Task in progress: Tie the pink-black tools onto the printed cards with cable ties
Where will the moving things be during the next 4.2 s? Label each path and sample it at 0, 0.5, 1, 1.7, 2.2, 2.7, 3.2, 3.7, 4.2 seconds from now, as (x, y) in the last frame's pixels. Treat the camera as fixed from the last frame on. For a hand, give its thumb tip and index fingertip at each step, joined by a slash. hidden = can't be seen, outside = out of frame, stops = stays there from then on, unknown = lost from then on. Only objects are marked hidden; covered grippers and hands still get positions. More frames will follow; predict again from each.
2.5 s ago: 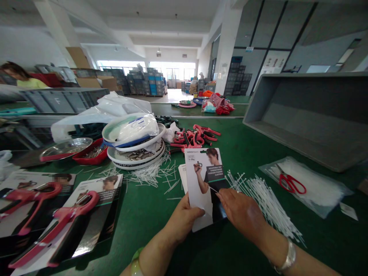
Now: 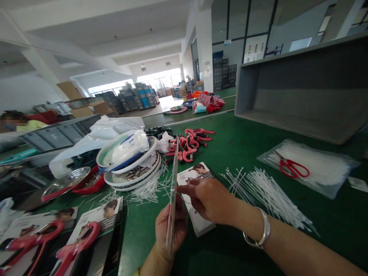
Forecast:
printed backing card: (173, 198) (170, 197) (168, 197) (169, 197) (206, 199) (205, 195) (204, 196) (196, 190) (199, 201)
left hand: (175, 203)/(173, 194) (173, 201)/(172, 193) (174, 201)/(172, 194) (175, 202)/(175, 195) (190, 207)/(194, 195) (193, 204)/(195, 195) (197, 206)/(198, 199) (192, 201)/(193, 193) (190, 198)/(185, 186)

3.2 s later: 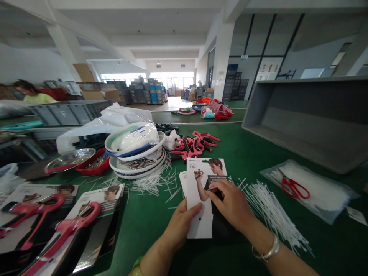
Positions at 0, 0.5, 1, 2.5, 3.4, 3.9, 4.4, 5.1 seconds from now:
printed backing card: (209, 197) (202, 190) (202, 202) (205, 193) (201, 198) (202, 190) (204, 187) (204, 185)
white cable tie: hidden hidden hidden (208, 193) (210, 188) (210, 190) (214, 187) (204, 170)
white cable tie: hidden hidden hidden (229, 194) (232, 196) (208, 206) (201, 199) (201, 205)
left hand: (203, 205)/(202, 199) (198, 200)/(197, 193) (195, 198)/(189, 185) (201, 208)/(192, 198) (209, 211)/(204, 202) (198, 205)/(197, 204) (201, 201)/(204, 202) (200, 195)/(200, 203)
right hand: (210, 191)/(208, 192) (214, 200)/(213, 200) (240, 187)/(235, 188) (222, 192)/(224, 193) (212, 201)/(216, 207) (212, 223)/(210, 208) (222, 213)/(216, 202) (215, 216)/(214, 204)

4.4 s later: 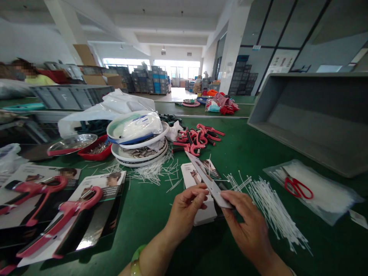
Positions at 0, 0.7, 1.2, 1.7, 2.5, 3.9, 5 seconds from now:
printed backing card: (208, 180) (206, 178) (198, 187) (196, 187) (199, 183) (206, 182) (205, 187)
white cable tie: (219, 181) (210, 163) (211, 187) (211, 189) (201, 180) (204, 183) (201, 172)
white cable tie: (205, 192) (205, 197) (205, 196) (195, 195) (181, 184) (209, 196) hidden
pink-black grip strengthener: hidden hidden hidden hidden hidden (201, 149) (205, 184)
left hand: (206, 194)/(208, 195) (205, 188)/(204, 195) (202, 189)/(199, 196) (206, 203)/(204, 193) (180, 177)/(181, 181) (197, 201)/(194, 183) (199, 169)/(197, 165)
right hand: (226, 206)/(221, 195) (219, 209)/(218, 197) (215, 215)/(212, 204) (216, 216)/(209, 207) (215, 210)/(209, 199) (209, 148)/(209, 149) (207, 184)/(204, 186)

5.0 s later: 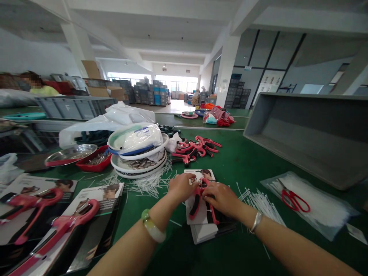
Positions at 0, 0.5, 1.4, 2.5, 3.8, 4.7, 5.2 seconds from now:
printed backing card: (204, 199) (204, 199) (204, 199) (204, 199) (199, 205) (197, 206) (201, 199)
white cable tie: (199, 184) (204, 187) (204, 190) (205, 192) hidden (203, 197) hidden
pink-black grip strengthener: (203, 196) (204, 198) (204, 199) (204, 199) (204, 207) (201, 202) (203, 200)
left hand: (197, 181)/(195, 177) (201, 187)/(205, 188) (202, 190)/(207, 190) (203, 191)/(208, 192) (205, 189)/(207, 191) (200, 198)/(198, 193) (201, 192)/(199, 188)
right hand: (205, 196)/(202, 199) (204, 190)/(204, 194) (203, 193)/(204, 198) (203, 195)/(205, 199) (203, 193)/(202, 195) (206, 206)/(202, 207) (231, 201)/(229, 204)

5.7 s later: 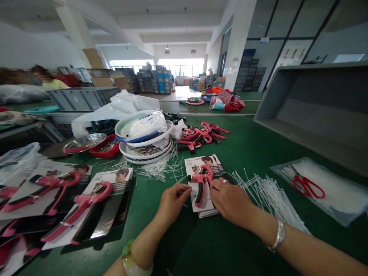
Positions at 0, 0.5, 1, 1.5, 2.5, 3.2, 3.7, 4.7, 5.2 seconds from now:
white cable tie: (193, 190) (200, 192) (205, 190) (206, 190) (206, 193) (213, 192) (214, 195) (212, 198) (218, 203)
pink-black grip strengthener: (204, 182) (204, 182) (204, 182) (204, 182) (204, 182) (204, 182) (204, 182) (213, 184) (213, 185)
left hand: (192, 190)/(192, 191) (196, 191)/(196, 190) (196, 193)/(202, 189) (197, 193)/(203, 190) (199, 193)/(206, 191) (210, 196)/(213, 194) (208, 200)/(211, 188) (204, 194)/(207, 191) (199, 198)/(206, 195)
right hand: (213, 196)/(212, 198) (207, 195)/(205, 196) (207, 191)/(207, 194) (207, 191)/(208, 194) (205, 194)/(206, 196) (215, 190)/(217, 197) (221, 191)/(218, 194) (217, 195)/(218, 204) (294, 179)/(295, 179)

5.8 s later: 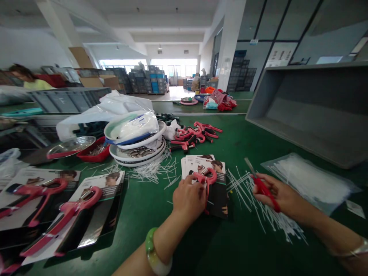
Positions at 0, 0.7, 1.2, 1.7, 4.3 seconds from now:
red-handled scissors: (262, 186) (231, 196) (230, 193) (232, 197) (288, 170)
left hand: (205, 188)/(204, 188) (203, 184)/(202, 189) (203, 186)/(204, 190) (190, 175)/(191, 177) (192, 191)/(182, 181)
right hand: (256, 195)/(250, 177) (218, 198)/(222, 197) (218, 194)/(221, 195) (224, 204)/(226, 200) (283, 165)/(281, 170)

